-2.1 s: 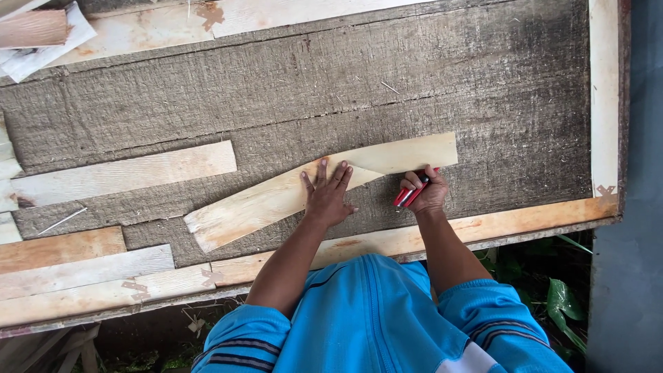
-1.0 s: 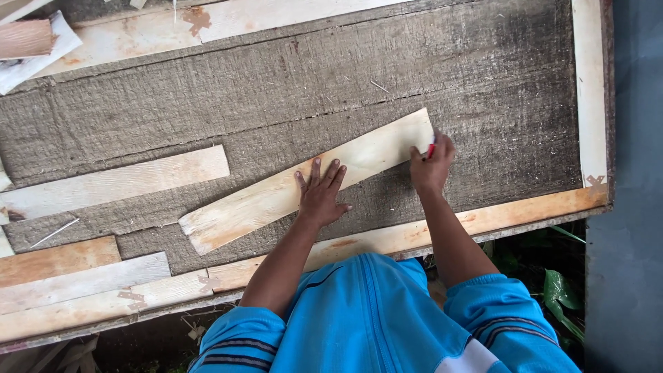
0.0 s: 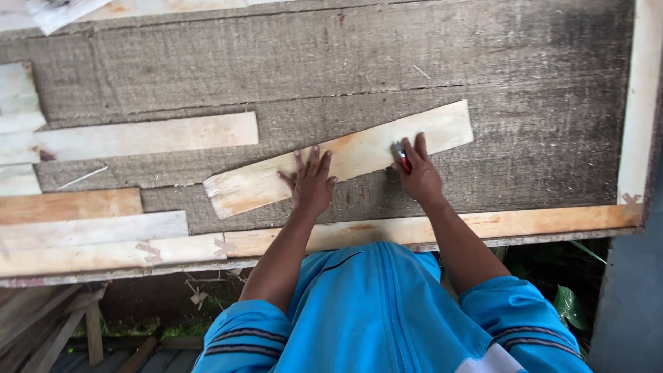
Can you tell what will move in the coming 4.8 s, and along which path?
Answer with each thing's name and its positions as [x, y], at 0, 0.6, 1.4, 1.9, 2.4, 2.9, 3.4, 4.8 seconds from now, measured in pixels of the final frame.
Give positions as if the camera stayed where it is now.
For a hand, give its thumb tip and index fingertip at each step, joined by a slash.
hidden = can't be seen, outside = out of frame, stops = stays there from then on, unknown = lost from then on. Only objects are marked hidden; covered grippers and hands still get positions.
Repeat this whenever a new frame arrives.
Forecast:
long pale wood veneer strip: [342, 157] [335, 162] [299, 179] stops
red utility knife: [404, 162] [442, 157] [423, 172] [392, 172] [394, 178] [399, 192] [408, 207] [395, 178]
left hand: [335, 178]/[329, 153] [362, 176]/[354, 138] [379, 182]/[376, 148] stops
right hand: [393, 168]/[404, 140] [432, 152]/[446, 135] [414, 173]/[422, 167] [385, 167]/[392, 172] [389, 162]/[393, 165] [391, 183]/[396, 188] [398, 191]/[399, 197] [388, 165]/[392, 165]

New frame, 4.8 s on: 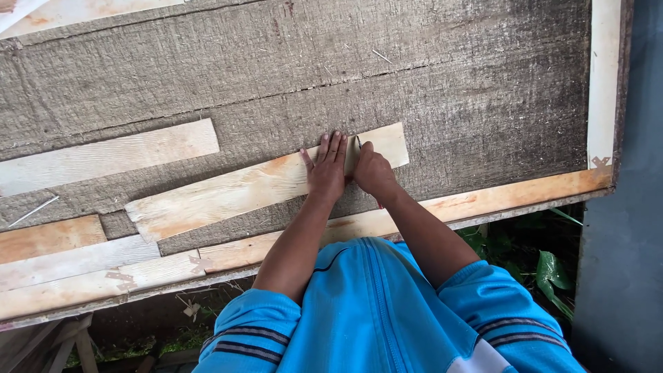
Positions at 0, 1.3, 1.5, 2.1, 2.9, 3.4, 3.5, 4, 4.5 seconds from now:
red utility knife: [369, 171] [375, 206] [376, 211] [375, 211] [368, 173] [366, 170] [367, 170] [368, 180] [375, 216]
right hand: [360, 159]/[364, 159] [363, 191]/[367, 195] [365, 196]/[368, 199] [366, 203]/[370, 203] [359, 160]/[365, 161] [361, 154]/[364, 152] [360, 154]/[364, 152] [358, 168]/[362, 168] [364, 201]/[367, 202]

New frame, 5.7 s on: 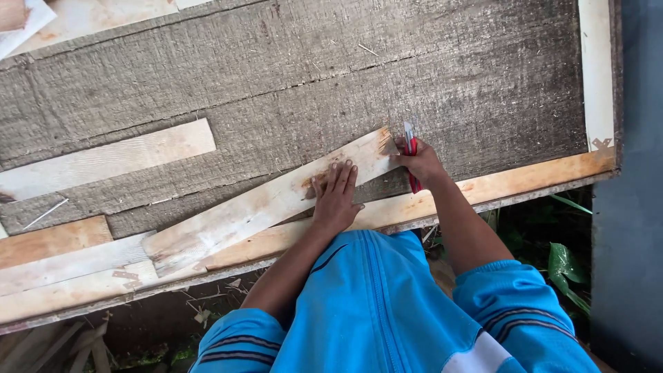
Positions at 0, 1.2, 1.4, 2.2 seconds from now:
red utility knife: [412, 157] [392, 155] [402, 149] [425, 157]
left hand: [362, 204]/[355, 167] [365, 213]/[357, 169] [364, 211]/[357, 168] [344, 198]/[342, 170]
right hand: [391, 160]/[398, 142] [373, 169]/[387, 159] [381, 160]/[395, 156] [404, 152]/[413, 150]

